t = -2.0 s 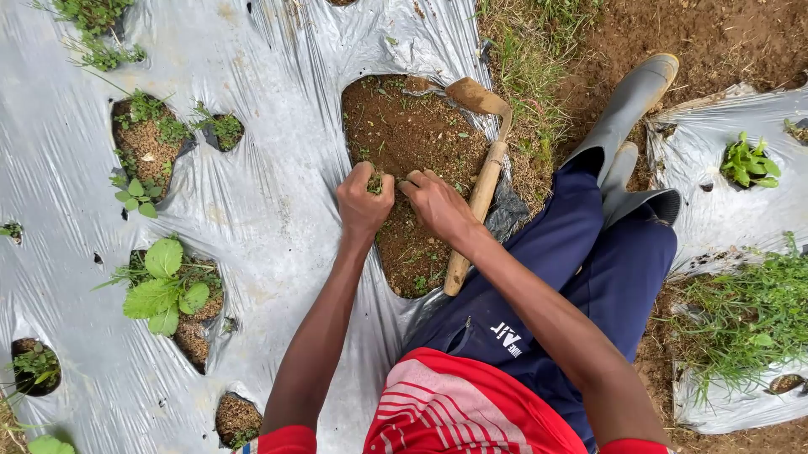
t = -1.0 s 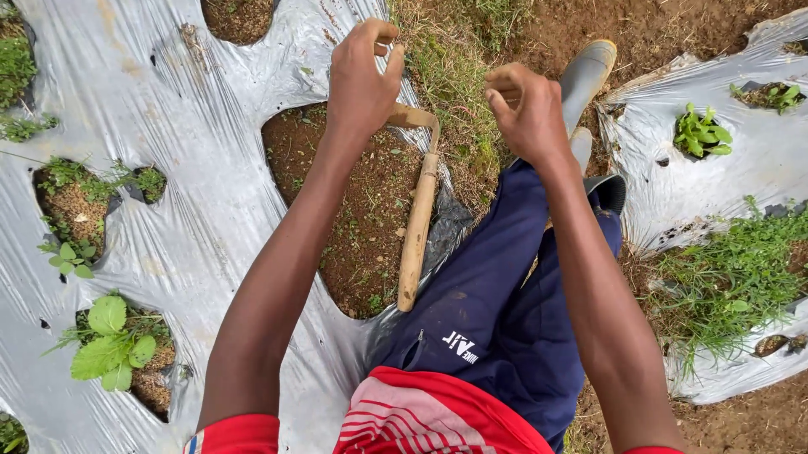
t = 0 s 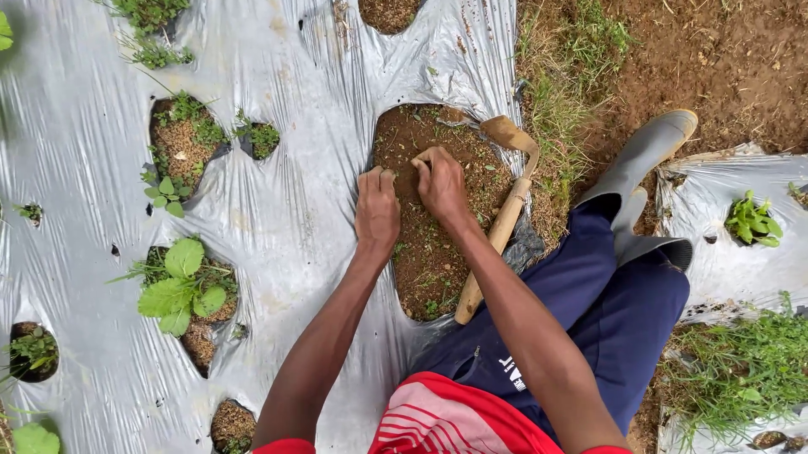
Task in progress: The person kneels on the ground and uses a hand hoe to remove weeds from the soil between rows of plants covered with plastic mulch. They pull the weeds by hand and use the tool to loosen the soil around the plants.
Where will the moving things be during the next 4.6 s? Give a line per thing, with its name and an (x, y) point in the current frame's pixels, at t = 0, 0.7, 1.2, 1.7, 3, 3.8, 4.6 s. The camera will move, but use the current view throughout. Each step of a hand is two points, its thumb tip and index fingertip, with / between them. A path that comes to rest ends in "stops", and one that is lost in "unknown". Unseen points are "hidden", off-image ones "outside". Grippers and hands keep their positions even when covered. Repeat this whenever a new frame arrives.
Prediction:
left hand: (389, 183)/(391, 175) (379, 173)/(377, 169) (380, 172)/(380, 170) (385, 176)/(385, 173) (395, 175)/(398, 171) (425, 253)/(437, 241) (417, 267)/(418, 265)
right hand: (415, 165)/(415, 165) (386, 184)/(381, 173) (404, 165)/(404, 160) (415, 139)/(414, 139) (549, 130)/(549, 125) (465, 224)/(462, 200) (441, 287)/(434, 278)

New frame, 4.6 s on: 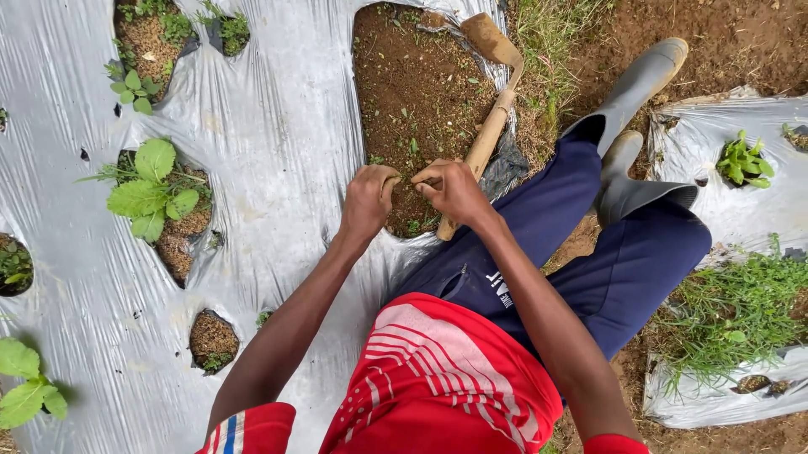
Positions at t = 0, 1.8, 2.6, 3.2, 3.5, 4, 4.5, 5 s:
left hand: (396, 178)/(398, 176) (389, 155)/(375, 130) (414, 135)/(414, 130) (424, 158)/(414, 123) (415, 140)/(417, 133) (423, 125)/(424, 116) outside (437, 151)/(437, 130)
right hand: (419, 189)/(411, 180) (587, 12)/outside (422, 142)/(420, 128) (445, 110)/(439, 101) (459, 117)/(455, 103) (443, 139)/(436, 130) outside (487, 133)/(500, 123)

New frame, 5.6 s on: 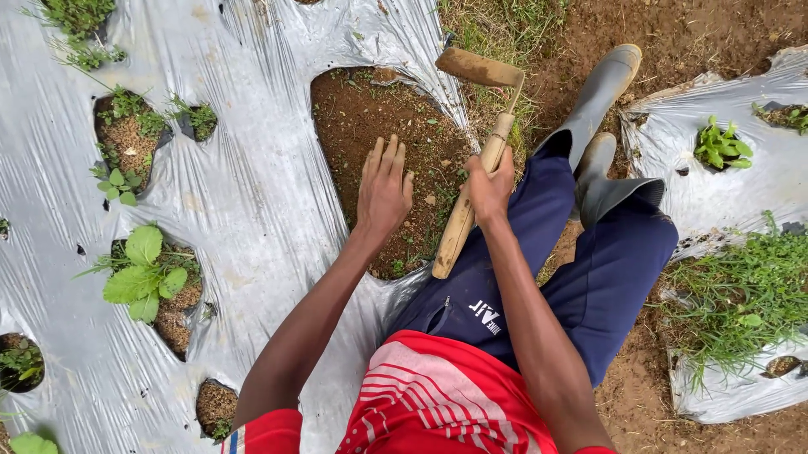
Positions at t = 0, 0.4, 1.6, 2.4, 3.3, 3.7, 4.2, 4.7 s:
hand hoe with wooden handle: (492, 154) (525, 150) (558, 175) (517, 190) (489, 196) (469, 181) (448, 164) (447, 159)
left hand: (408, 174)/(403, 147) (407, 151)/(390, 116) (439, 202)/(437, 199) (399, 190)/(398, 188) (439, 204)/(432, 217) (451, 243)/(436, 234) (415, 223)/(407, 239) (349, 178)/(353, 191)
right hand: (467, 163)/(484, 156) (500, 163)/(508, 148) (530, 191)/(539, 174) (496, 202)/(497, 186) (475, 201)/(473, 195) (457, 177)/(457, 186) (465, 163)/(454, 175) (374, 203)/(369, 190)

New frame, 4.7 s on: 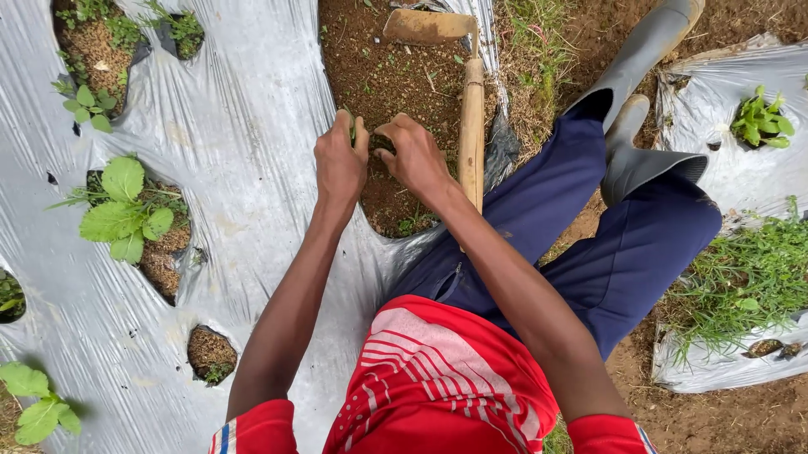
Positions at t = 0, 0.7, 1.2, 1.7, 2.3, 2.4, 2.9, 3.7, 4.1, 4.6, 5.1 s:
hand hoe with wooden handle: (473, 108) (473, 108) (473, 108) (473, 108) (470, 110) (470, 105) (528, 133) (762, 98) outside outside outside
small bunch of weed sprouts: (352, 132) (313, 132) (317, 129) hidden hidden hidden hidden hidden hidden hidden hidden
left hand: (357, 120)/(360, 136) (323, 118)/(327, 136) (335, 112)/(336, 129) outside (411, 133)/(406, 103) (413, 143)/(409, 111) (374, 110)/(374, 106) outside (535, 92)/(524, 48) (531, 98)/(521, 59) (535, 82)/(528, 41)
right hand: (383, 152)/(378, 136) (351, 120)/(341, 105) (369, 95)/(362, 89) outside (455, 120)/(475, 104) (450, 124)/(464, 108) (504, 148)/(516, 129) (719, 101)/(737, 96) outside outside outside

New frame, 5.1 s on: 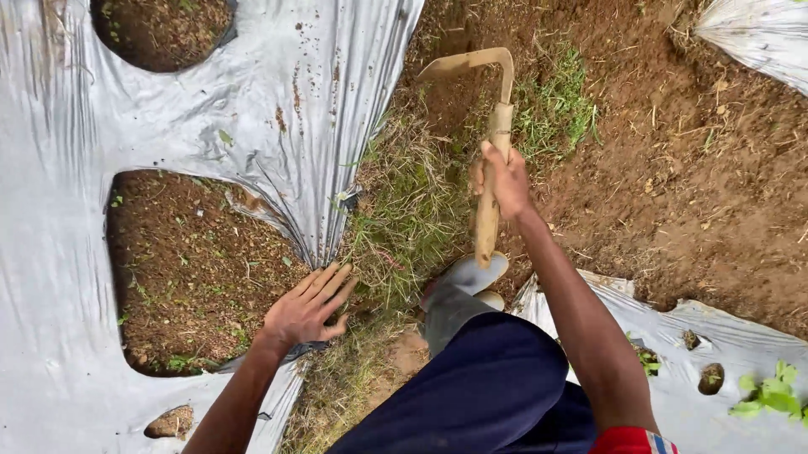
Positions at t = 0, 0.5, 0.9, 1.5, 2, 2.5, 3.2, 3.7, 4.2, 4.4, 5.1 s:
hand hoe with wooden handle: (497, 145) (622, 99) (581, 129) (585, 101) (566, 129) (600, 99) (564, 137) (580, 130) (574, 121) (595, 107) (584, 112)
left hand: (348, 318)/(361, 280) (353, 332)/(359, 286) (463, 212)/(444, 212) (555, 128)/(546, 113) (519, 113)/(510, 102) (510, 96)/(507, 95) (520, 98)/(505, 102) (506, 108)/(505, 109) (528, 96)/(519, 105) (517, 97)/(516, 104) (533, 96)/(512, 101)
right hand: (491, 142)/(483, 152) (614, 87)/(604, 96) (575, 128)/(572, 130) (578, 101)/(579, 103) (559, 128)/(557, 126) (595, 90)/(583, 99) (562, 130)/(554, 137) (575, 131)/(572, 128) (566, 122)/(566, 121) (587, 108)/(584, 106) (579, 111)/(577, 110)

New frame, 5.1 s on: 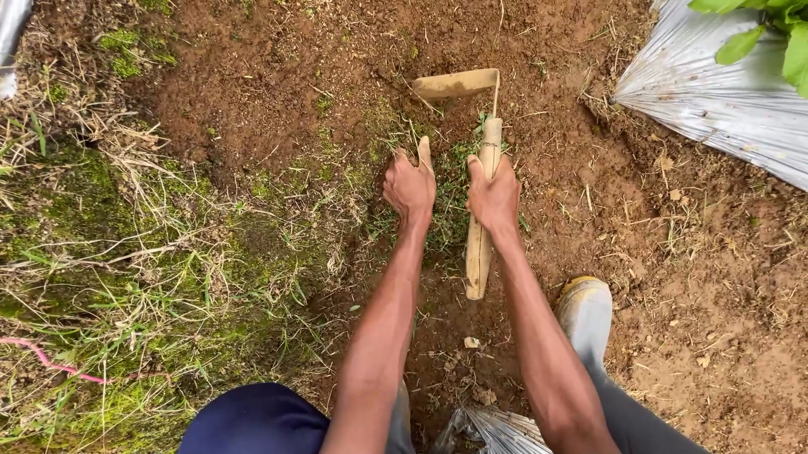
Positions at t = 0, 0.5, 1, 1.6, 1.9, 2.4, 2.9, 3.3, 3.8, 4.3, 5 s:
hand hoe with wooden handle: (487, 164) (486, 184) (486, 232) (539, 219) (470, 231) (491, 192) (537, 149) (500, 119) (553, 106) (529, 87) (506, 90)
pile of green weeds: (451, 195) (451, 195) (451, 195) (484, 267) (485, 287) stops
left hand: (422, 143)/(406, 156) (406, 167)/(412, 180) (405, 207)/(389, 183) (476, 259)/(479, 244) (419, 248)/(398, 226) (446, 230)/(419, 202) stops
right hand: (476, 159)/(479, 161) (475, 181)/(476, 182) (471, 231)/(480, 227) (519, 225)/(522, 227) (456, 242)/(467, 247) (473, 200)/(484, 212) (516, 145)/(515, 157) (484, 126)/(497, 138) (518, 108)/(539, 123) (501, 90)/(526, 101) (484, 84)/(503, 101)

